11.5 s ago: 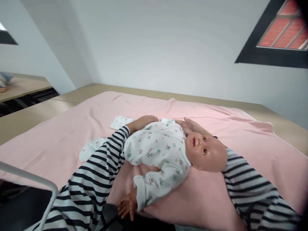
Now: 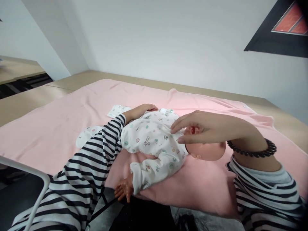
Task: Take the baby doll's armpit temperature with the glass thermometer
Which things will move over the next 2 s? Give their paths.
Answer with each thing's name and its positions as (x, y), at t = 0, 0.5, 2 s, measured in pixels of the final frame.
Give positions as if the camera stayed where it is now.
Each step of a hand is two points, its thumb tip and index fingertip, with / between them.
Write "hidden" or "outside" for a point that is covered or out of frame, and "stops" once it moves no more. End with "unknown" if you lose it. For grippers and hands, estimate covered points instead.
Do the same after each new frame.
white patterned baby onesie: (150, 136) (145, 146) (143, 140)
right hand: (180, 144)/(172, 139) (176, 165)/(170, 156) (185, 116)/(177, 111)

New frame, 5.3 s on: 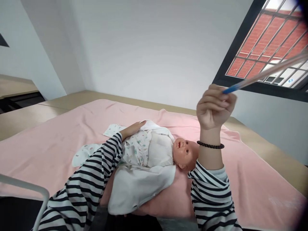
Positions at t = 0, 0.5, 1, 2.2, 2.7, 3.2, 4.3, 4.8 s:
glass thermometer with blue end: (267, 73) (180, 98) (180, 133) hidden hidden hidden hidden hidden
white patterned baby onesie: (139, 154) (139, 154) (141, 152) (140, 152) (142, 162) (133, 182) (134, 164) (144, 154)
right hand: (209, 94)/(206, 99) (200, 97)/(203, 99) (186, 130)/(186, 133) (155, 139)/(156, 133) (170, 145)/(169, 149) (180, 165)/(172, 161) (172, 171)/(167, 168) (172, 141)/(176, 146)

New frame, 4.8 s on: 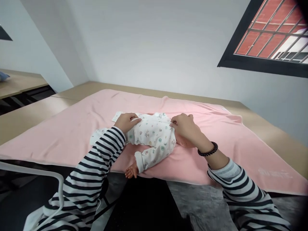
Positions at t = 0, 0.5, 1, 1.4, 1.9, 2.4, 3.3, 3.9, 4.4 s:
left hand: (141, 119)/(138, 122) (136, 124)/(134, 122) (165, 129)/(168, 129) (165, 133)/(167, 129) (167, 132)/(168, 131) (166, 131)/(168, 130) (158, 123)/(156, 128) (152, 125)/(157, 127) (154, 128)/(155, 127)
right hand: (172, 123)/(176, 128) (175, 128)/(168, 130) (173, 128)/(169, 129) (170, 128)/(170, 131) (170, 130)/(171, 132) (170, 128)/(171, 130) (153, 145)/(156, 133) (159, 142)/(157, 141) (156, 144)/(154, 134)

